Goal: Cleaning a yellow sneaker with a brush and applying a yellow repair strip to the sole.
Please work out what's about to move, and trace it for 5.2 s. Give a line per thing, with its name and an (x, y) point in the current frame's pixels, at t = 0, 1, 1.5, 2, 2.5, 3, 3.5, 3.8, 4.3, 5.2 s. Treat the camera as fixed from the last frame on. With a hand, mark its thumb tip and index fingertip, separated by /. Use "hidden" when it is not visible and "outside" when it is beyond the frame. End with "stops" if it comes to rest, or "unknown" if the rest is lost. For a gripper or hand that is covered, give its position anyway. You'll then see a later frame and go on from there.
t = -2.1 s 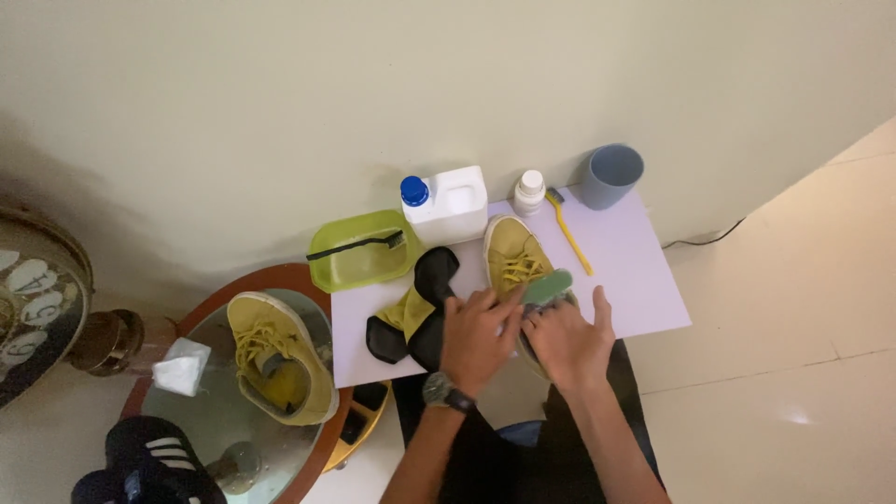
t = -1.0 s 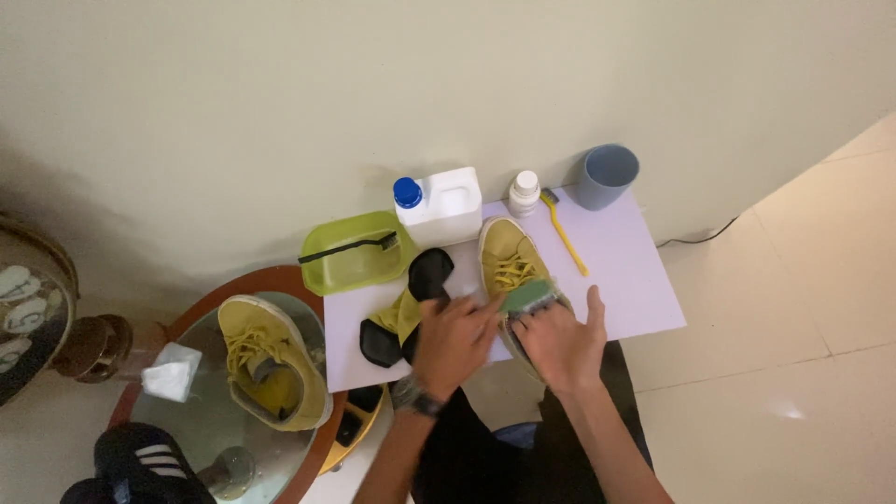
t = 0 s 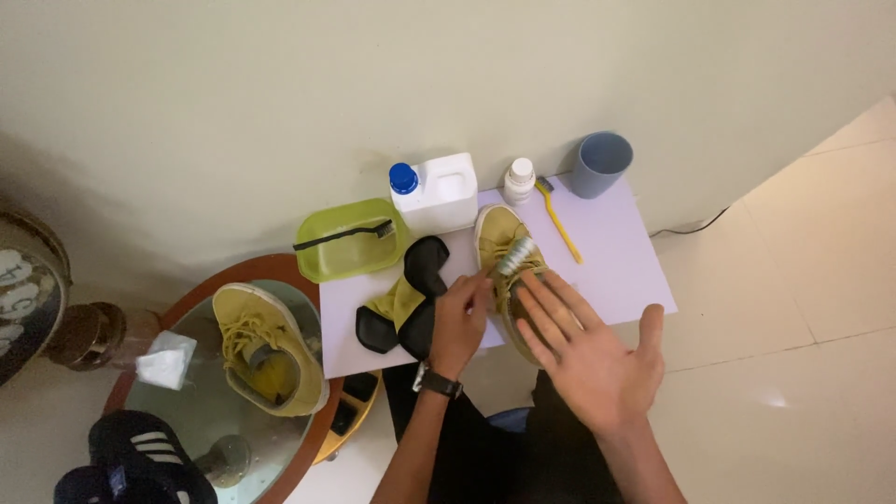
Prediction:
green scrub brush: (504, 267) (466, 270) (485, 295) (506, 286) (511, 282) (529, 274) (519, 285) (455, 297) (341, 269) (338, 260)
left hand: (485, 286)/(495, 268) (422, 285)/(483, 267) (475, 308)/(480, 290) (495, 289)/(495, 282) (507, 290)/(499, 285) (531, 283)/(515, 282) (525, 294)/(503, 298) (444, 306)/(439, 329) (338, 273)/(332, 273) (420, 311)/(396, 277)
right hand: (659, 298)/(545, 276) (562, 305)/(540, 300) (550, 289)/(529, 288) (592, 267)/(547, 279) (587, 274)/(535, 261) (595, 277)/(539, 263) (599, 274)/(544, 256) (586, 264)/(540, 255) (566, 302)/(538, 290) (536, 286)/(464, 277)

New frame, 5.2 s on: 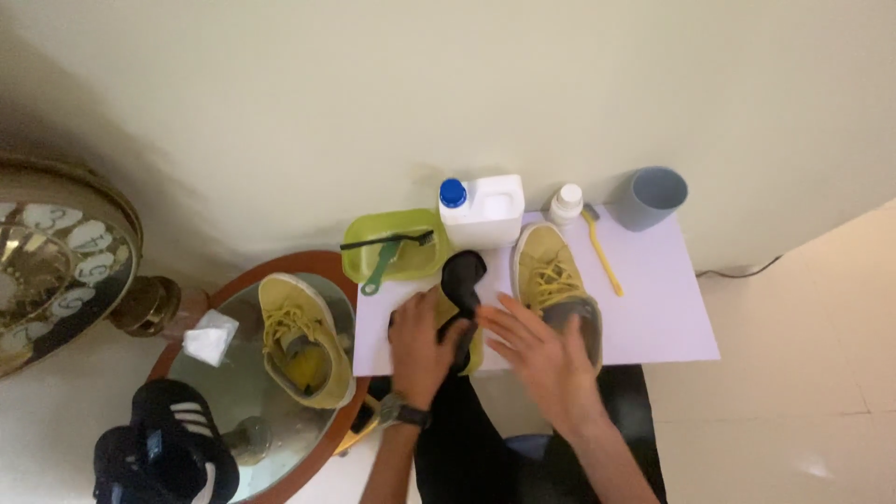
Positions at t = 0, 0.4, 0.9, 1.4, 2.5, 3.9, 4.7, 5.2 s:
yellow sneaker with black star: (557, 295) (557, 295) (557, 295) (557, 295) (557, 295) (563, 302) (542, 347) (547, 336)
yellow and black cloth: (454, 305) (476, 317) (452, 280) (506, 301) (450, 301) stops
yellow toothbrush: (601, 252) (601, 252) (601, 252) (601, 252) (597, 241) (527, 266) (510, 338) (510, 331)
left hand: (454, 326)/(435, 290) (468, 323)/(463, 291) (452, 264)/(430, 256) (510, 303)/(491, 290) (538, 311)/(528, 286) (533, 297)/(546, 300) (489, 332)/(489, 350) (493, 331)/(496, 343)
right hand: (578, 318)/(505, 300) (522, 285)/(511, 259) (554, 311)/(479, 295) (545, 271)/(489, 272) (600, 277)/(621, 272) (550, 344)/(556, 330) (583, 332)/(580, 361) (617, 339)/(589, 322)

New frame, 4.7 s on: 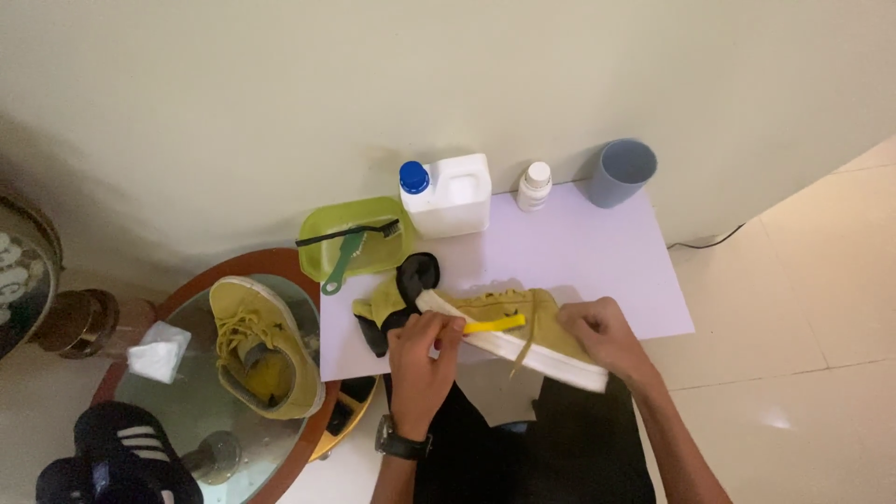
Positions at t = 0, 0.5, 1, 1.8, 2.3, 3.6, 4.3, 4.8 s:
yellow sneaker with black star: (518, 333) (522, 321) (522, 324) (523, 327) (528, 322) (523, 311) (541, 322) (536, 326)
yellow toothbrush: (484, 326) (485, 318) (485, 321) (470, 335) (436, 315) (431, 303) (490, 322) (443, 309)
left hand: (460, 323)/(462, 342) (465, 322)/(469, 333) (467, 327)/(467, 333) (460, 328)/(461, 339) (426, 317)/(428, 328) (428, 310)/(430, 317) (471, 319)/(469, 320) (439, 305)/(438, 311)
right hand: (560, 314)/(557, 344) (594, 319)/(565, 303) (581, 297)/(569, 319) (633, 265)/(563, 256) (632, 265)/(566, 249) (596, 280)/(559, 264) (624, 276)/(574, 269) (622, 289)/(576, 284)

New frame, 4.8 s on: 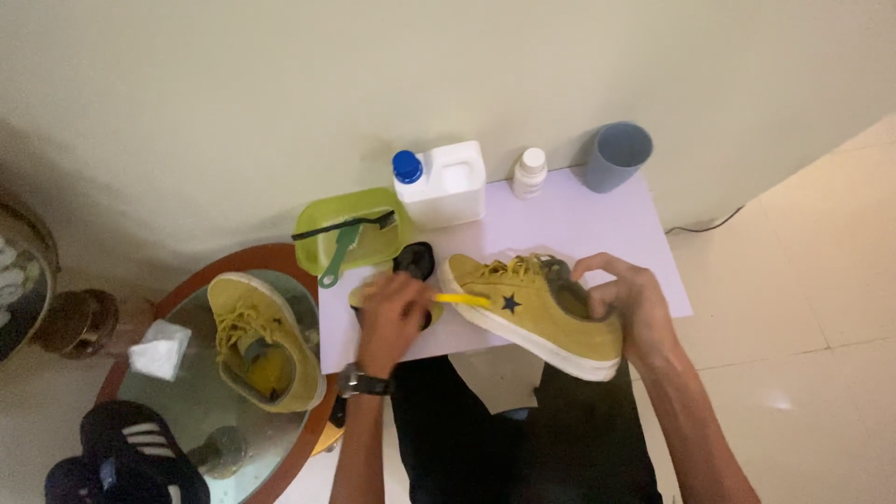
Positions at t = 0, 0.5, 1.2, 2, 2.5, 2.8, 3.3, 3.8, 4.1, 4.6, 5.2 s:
yellow sneaker with black star: (535, 312) (555, 315) (546, 317) (550, 318) (549, 315) (549, 307) (542, 304) (536, 301) (545, 311) stops
yellow toothbrush: (442, 297) (423, 286) (439, 287) (463, 299) (494, 316) (546, 337) (577, 353) (559, 358) (462, 307) (506, 327) (513, 325)
left hand: (438, 292)/(437, 299) (415, 284)/(414, 290) (440, 282)/(434, 292) (449, 295)/(446, 301) (482, 307)/(475, 310) (523, 321)/(514, 325) (557, 344)/(540, 343) (534, 345)/(518, 343) (450, 306)/(448, 317) (491, 317)/(485, 323) (497, 319)/(493, 323)
right hand: (621, 274)/(575, 270) (631, 278)/(595, 282) (619, 289)/(600, 306) (616, 288)/(606, 318) (621, 282)/(604, 308) (622, 281)/(603, 303) (623, 244)/(583, 289) (613, 241)/(565, 282) (629, 254)/(574, 282) (636, 269)/(587, 298) (629, 272)/(585, 300)

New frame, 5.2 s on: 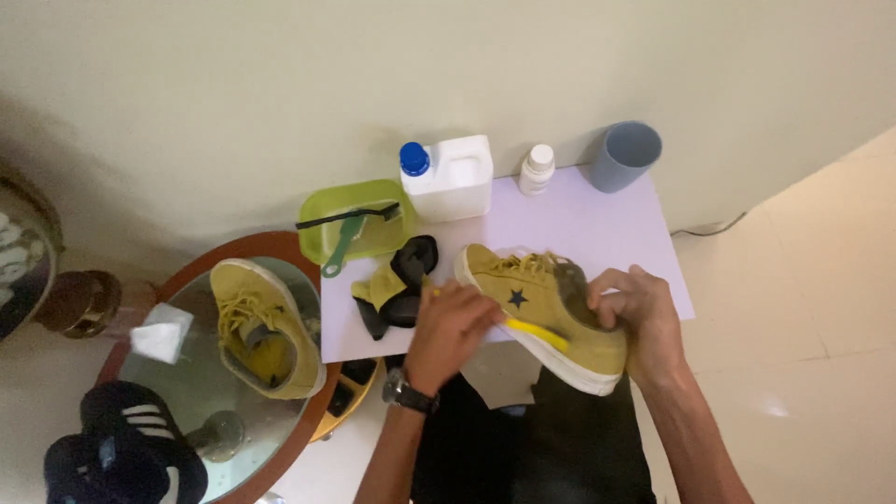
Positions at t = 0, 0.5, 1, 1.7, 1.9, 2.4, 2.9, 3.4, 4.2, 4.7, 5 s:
yellow toothbrush: (515, 325) (503, 321) (462, 298) (497, 330) (476, 306) (451, 295) (457, 282) (497, 303) (496, 314) (520, 332) (496, 301)
left hand: (499, 318)/(495, 323) (492, 315)/(491, 320) (451, 297)/(454, 305) (475, 311)/(474, 320) (461, 298)/(458, 306) (448, 290)/(442, 299) (450, 284)/(444, 293) (482, 302)/(483, 309) (476, 316)/(474, 316) (511, 318)/(497, 324) (483, 301)/(480, 309)
right hand: (631, 273)/(587, 300) (634, 275)/(599, 312) (626, 276)/(600, 318) (623, 279)/(605, 323) (625, 282)/(610, 326) (619, 295)/(619, 341) (601, 298)/(617, 342) (605, 269)/(605, 315) (636, 263)/(590, 294) (631, 257)/(578, 287) (647, 258)/(592, 290)

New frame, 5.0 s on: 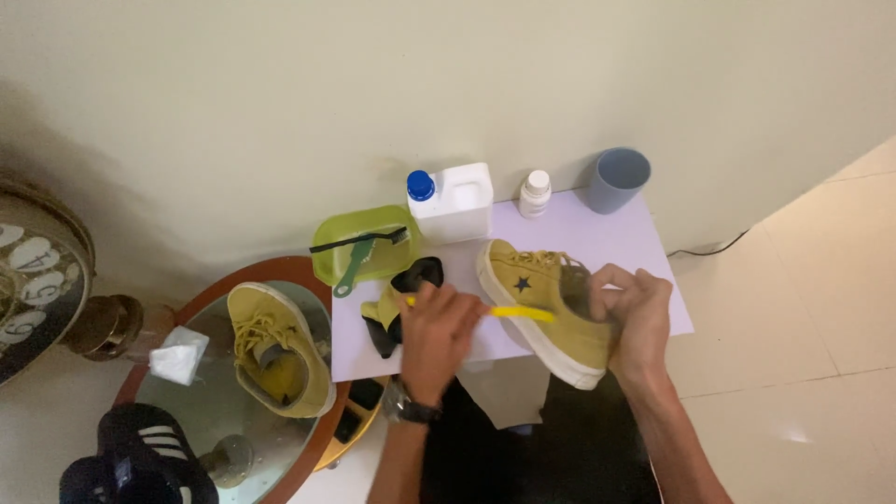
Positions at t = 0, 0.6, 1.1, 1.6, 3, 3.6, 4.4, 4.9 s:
yellow sneaker with black star: (549, 307) (531, 302) (529, 299) (522, 306) (514, 321) (523, 327) (519, 319) (517, 320)
yellow toothbrush: (498, 311) (537, 346) (532, 351) (557, 361) (442, 274) (500, 301) (450, 269) (447, 280)
left hand: (486, 311)/(484, 318) (517, 345)/(509, 353) (529, 362)/(521, 361) (567, 357)/(535, 358) (466, 274)/(446, 277) (508, 301)/(487, 297) (474, 271)/(448, 273) (463, 282)/(442, 282)
right hand: (638, 269)/(588, 299) (611, 304)/(601, 331) (594, 316)/(579, 342) (583, 311)/(604, 343) (575, 311)/(583, 341) (575, 309)/(574, 332) (573, 306)/(578, 335) (571, 305)/(571, 330)

